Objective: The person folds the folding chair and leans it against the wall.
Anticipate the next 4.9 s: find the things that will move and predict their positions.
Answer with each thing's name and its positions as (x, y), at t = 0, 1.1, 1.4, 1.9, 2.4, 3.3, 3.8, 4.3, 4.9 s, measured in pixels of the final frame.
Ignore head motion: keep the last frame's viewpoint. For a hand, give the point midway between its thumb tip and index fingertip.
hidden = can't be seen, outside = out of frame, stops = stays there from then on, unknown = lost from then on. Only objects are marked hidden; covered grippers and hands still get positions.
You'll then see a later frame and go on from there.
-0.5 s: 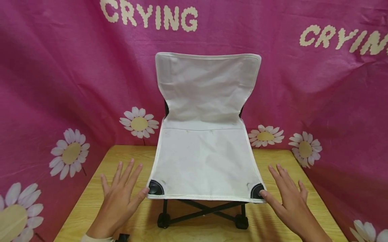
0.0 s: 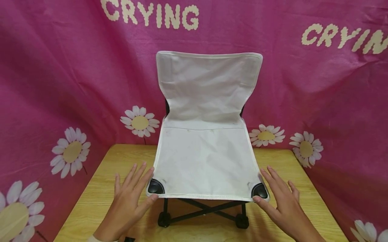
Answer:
left hand: (160, 179) (169, 190) (168, 190) (168, 189) (168, 189) (169, 189) (171, 188) stops
right hand: (255, 180) (248, 190) (250, 191) (249, 190) (249, 189) (252, 192) (252, 191) (251, 191) (248, 192)

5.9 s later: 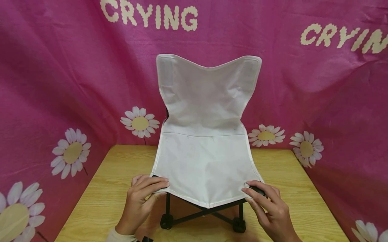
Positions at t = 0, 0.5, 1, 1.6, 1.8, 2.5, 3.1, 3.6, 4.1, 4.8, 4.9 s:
white folding chair with black frame: (206, 142) (206, 143) (207, 143) (208, 144) (208, 144) (207, 146) (206, 147) stops
right hand: (246, 192) (245, 192) (245, 192) (245, 191) (245, 191) (243, 190) (240, 189) (239, 188) (239, 187) stops

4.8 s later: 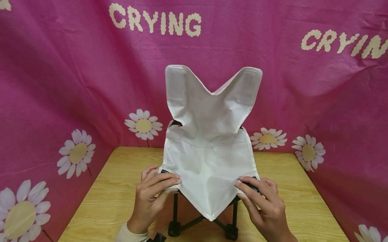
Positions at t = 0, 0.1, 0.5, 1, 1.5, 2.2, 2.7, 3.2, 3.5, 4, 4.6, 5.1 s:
left hand: (183, 183) (183, 183) (183, 181) (183, 181) (185, 180) (185, 179) (187, 179) (188, 178) (189, 178) (190, 178) (192, 178) (193, 177)
right hand: (239, 187) (239, 186) (237, 186) (234, 185) (234, 184) (233, 183) (232, 183) stops

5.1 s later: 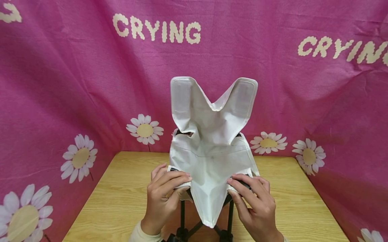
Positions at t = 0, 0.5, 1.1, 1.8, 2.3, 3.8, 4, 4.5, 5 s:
left hand: (194, 180) (196, 180) (198, 179) (199, 178) (200, 180) (204, 180) (205, 179) stops

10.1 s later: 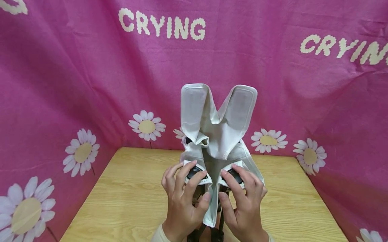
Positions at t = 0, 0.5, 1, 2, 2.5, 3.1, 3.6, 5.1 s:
left hand: (208, 179) (202, 182) (194, 188) (186, 198) (190, 206) (193, 220) (195, 223) (194, 229)
right hand: (223, 179) (230, 183) (235, 190) (230, 204) (228, 209) (225, 217) (222, 223) (219, 231)

